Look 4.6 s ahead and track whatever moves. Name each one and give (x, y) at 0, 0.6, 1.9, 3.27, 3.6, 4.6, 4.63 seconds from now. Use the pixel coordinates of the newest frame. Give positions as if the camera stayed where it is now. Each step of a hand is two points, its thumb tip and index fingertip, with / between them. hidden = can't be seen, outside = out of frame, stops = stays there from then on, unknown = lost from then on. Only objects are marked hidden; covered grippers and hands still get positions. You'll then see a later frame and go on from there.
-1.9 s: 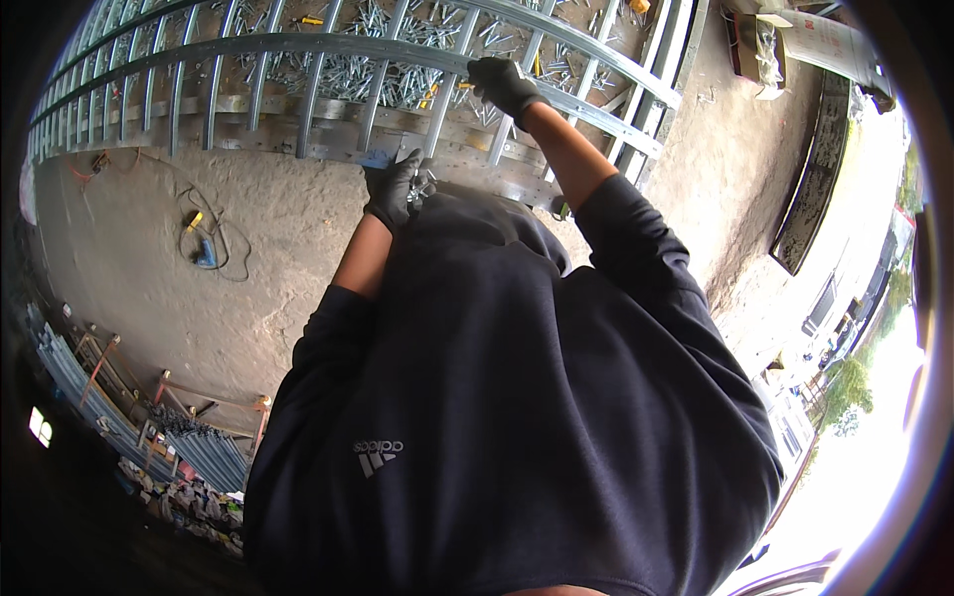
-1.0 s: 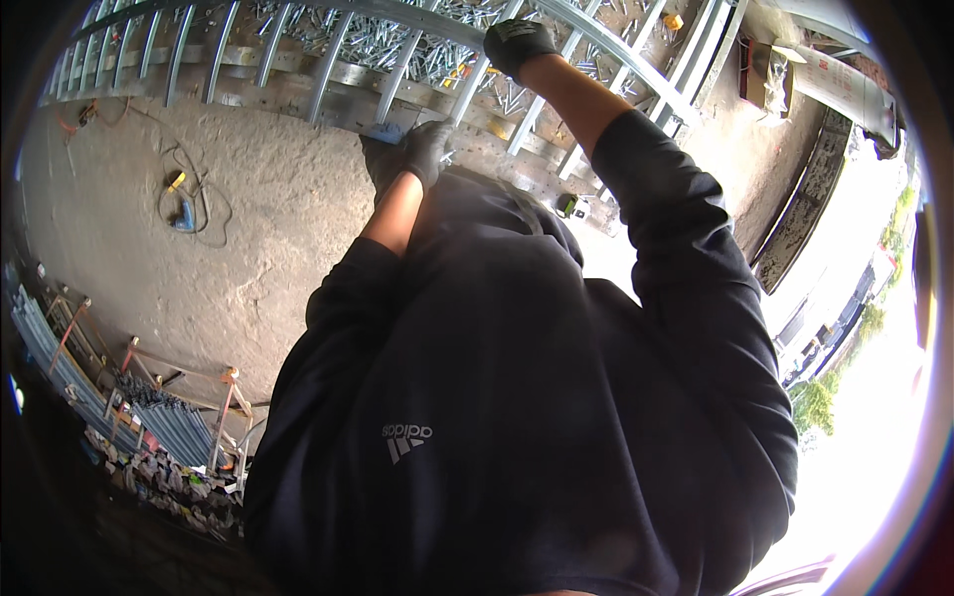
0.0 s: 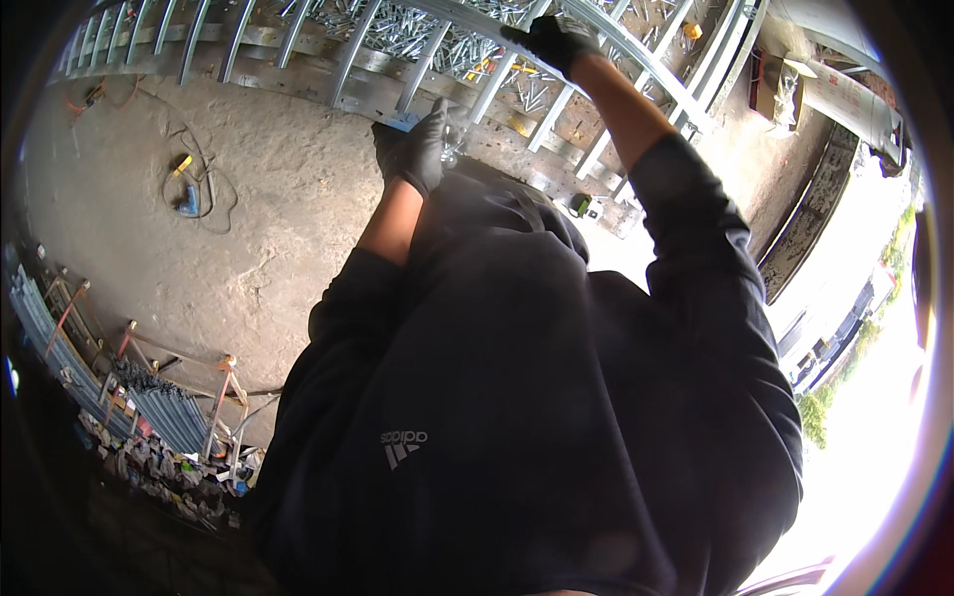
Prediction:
handful of small silver metal fasteners: (452, 145) (438, 144) (424, 123) (382, 132) (365, 127) stops
left hand: (442, 104)/(461, 113) (441, 91)/(461, 97) (428, 86)/(430, 88) (376, 79)/(392, 88) (372, 70)/(376, 88) (361, 99)/(366, 95) (363, 96)/(367, 93)
right hand: (513, 43)/(527, 29) (449, 124)/(426, 102) (461, 2)/outside (430, 19)/outside (404, 108)/(384, 87) outside outside

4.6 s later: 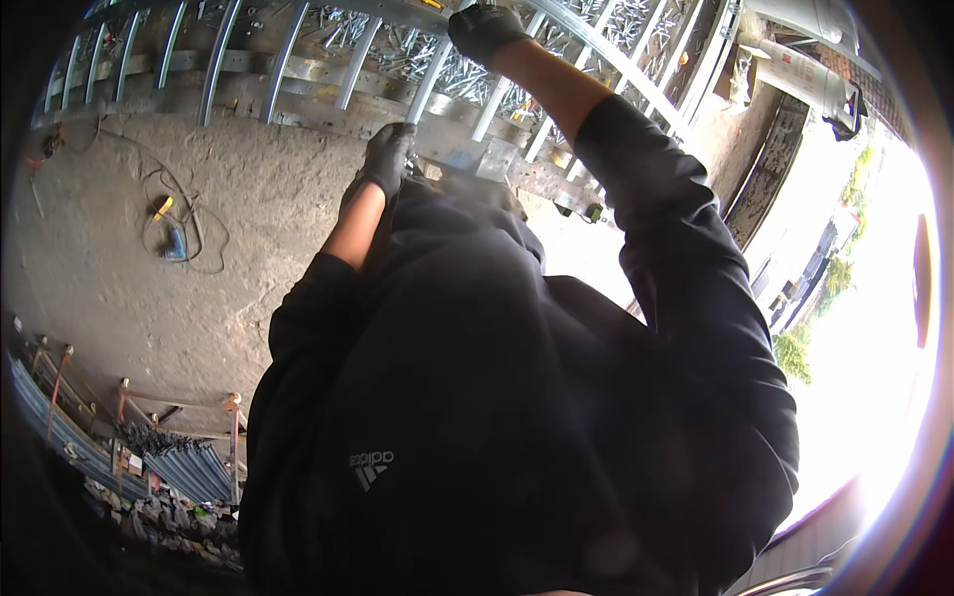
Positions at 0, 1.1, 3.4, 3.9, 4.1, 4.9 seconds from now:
handful of small silver metal fasteners: (410, 164) (337, 188) (319, 150) (342, 140) (342, 139) (251, 120)
left hand: (411, 133)/(414, 130) (336, 156)/(342, 159) (338, 111)/(343, 118) (362, 102)/(365, 105) (356, 104)/(358, 108) (279, 58)/(284, 81)
right hand: (455, 33)/(458, 33) (519, 67)/(528, 74) (383, 3)/outside (376, 4)/(378, 1) (376, 0)/outside (304, 23)/(313, 15)

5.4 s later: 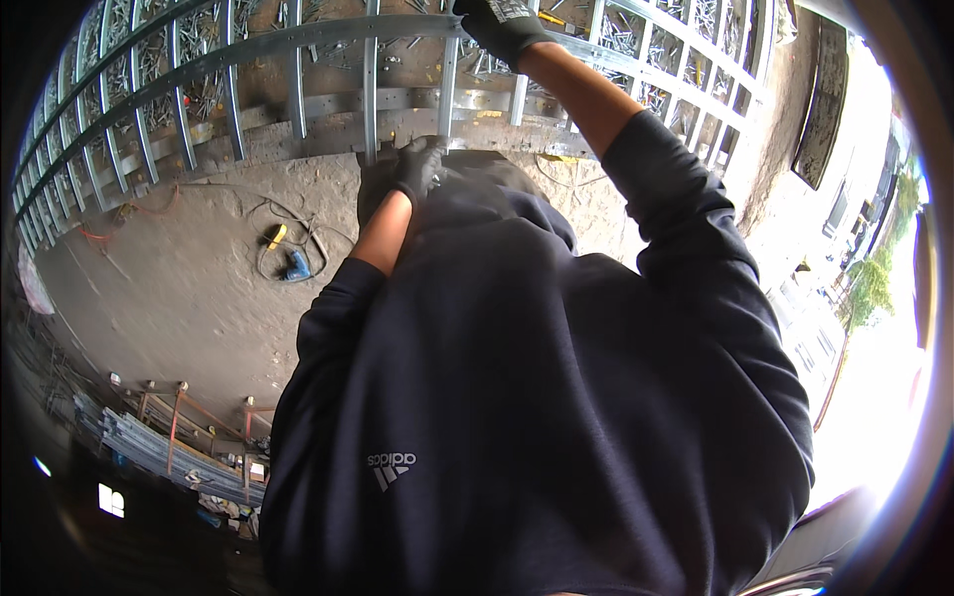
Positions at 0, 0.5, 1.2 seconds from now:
handful of small silver metal fasteners: (435, 179) (440, 131) (414, 158)
left hand: (447, 138)/(441, 152) (444, 102)/(446, 109) (378, 103)/(426, 112)
right hand: (465, 18)/(462, 10) (426, 36)/(419, 11) (416, 115)/(401, 98)

